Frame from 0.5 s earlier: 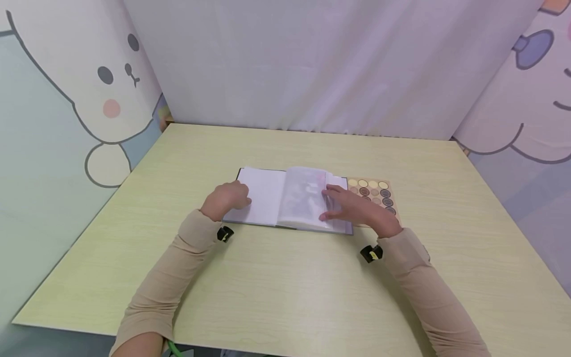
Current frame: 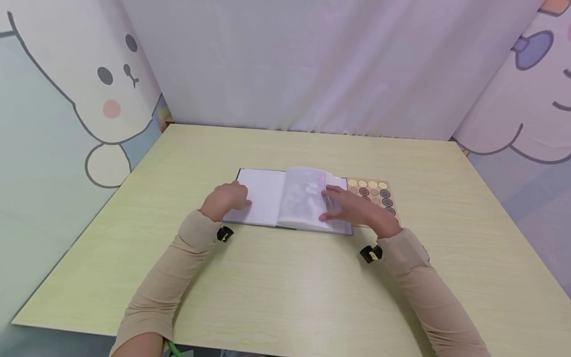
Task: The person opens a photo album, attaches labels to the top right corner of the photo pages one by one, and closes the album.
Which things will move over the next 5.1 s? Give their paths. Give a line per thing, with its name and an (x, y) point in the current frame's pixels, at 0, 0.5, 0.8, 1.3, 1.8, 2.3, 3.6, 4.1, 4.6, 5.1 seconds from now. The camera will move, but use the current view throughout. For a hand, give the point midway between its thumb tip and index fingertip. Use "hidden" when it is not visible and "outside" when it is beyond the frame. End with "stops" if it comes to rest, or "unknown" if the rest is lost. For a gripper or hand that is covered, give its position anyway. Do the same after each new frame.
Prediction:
left hand: (242, 202) (254, 210) (268, 214) (289, 209) (295, 214) (295, 214) (298, 215) (297, 213) (293, 209) (289, 202)

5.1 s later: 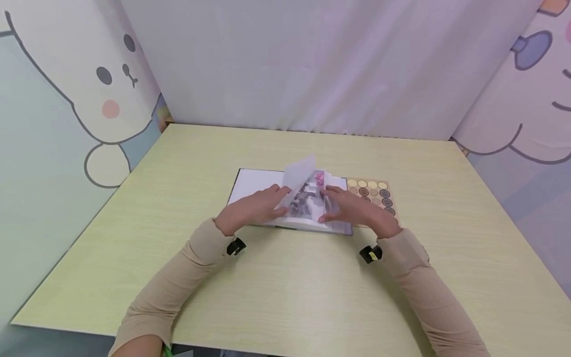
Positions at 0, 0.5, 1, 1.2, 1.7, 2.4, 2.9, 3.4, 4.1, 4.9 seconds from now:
left hand: (289, 202) (286, 197) (281, 189) (280, 187) (273, 179) (257, 180) (252, 191) (245, 195) (231, 200) (261, 196)

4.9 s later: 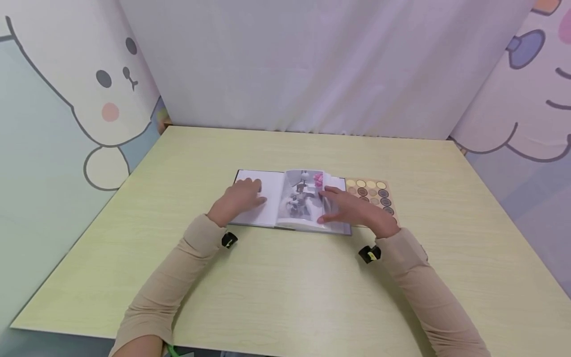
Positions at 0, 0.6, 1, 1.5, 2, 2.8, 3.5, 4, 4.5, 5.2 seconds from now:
round tan sticker: (352, 190) (352, 190) (352, 190) (352, 190) (353, 189) (353, 190) (353, 188) (353, 186) (351, 181) (317, 171)
left hand: (260, 197) (294, 207) (297, 209) stops

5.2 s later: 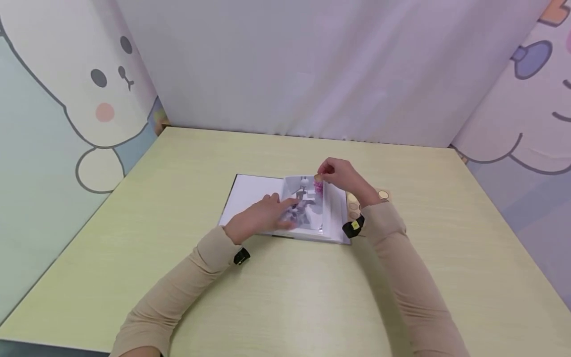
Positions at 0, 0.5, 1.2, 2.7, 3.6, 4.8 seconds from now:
left hand: (297, 216) (297, 216) (298, 216) (299, 219) (303, 226) (264, 191)
right hand: (321, 176) (318, 179) (316, 183) (317, 216) (315, 213) (319, 218)

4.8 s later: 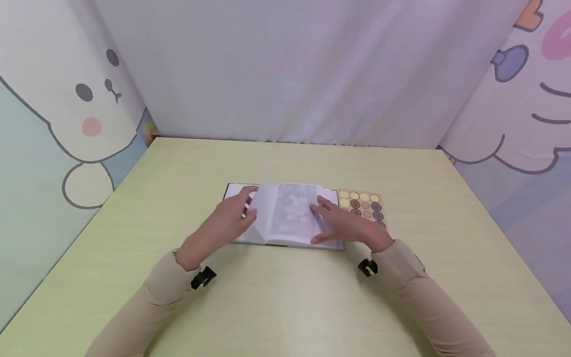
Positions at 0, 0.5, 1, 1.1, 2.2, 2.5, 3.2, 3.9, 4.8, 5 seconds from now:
left hand: (255, 200) (229, 216) (225, 231) (228, 231) (297, 234) (291, 228) (249, 212) (216, 229) (291, 224) (299, 226)

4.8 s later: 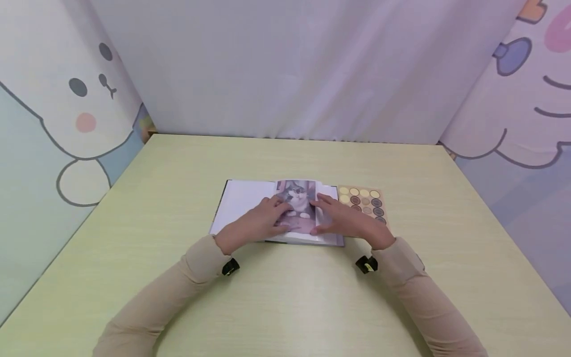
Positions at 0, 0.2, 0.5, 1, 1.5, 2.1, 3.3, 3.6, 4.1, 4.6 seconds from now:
round brown sticker: (355, 199) (355, 199) (355, 199) (355, 199) (354, 199) (354, 199) (355, 197) (348, 195) (314, 185) (310, 183)
left hand: (290, 221) (299, 223) (303, 225) stops
right hand: (311, 217) (318, 210) (350, 194) (360, 197) (357, 199) (357, 199) (360, 196) (353, 193) (319, 184) (312, 181)

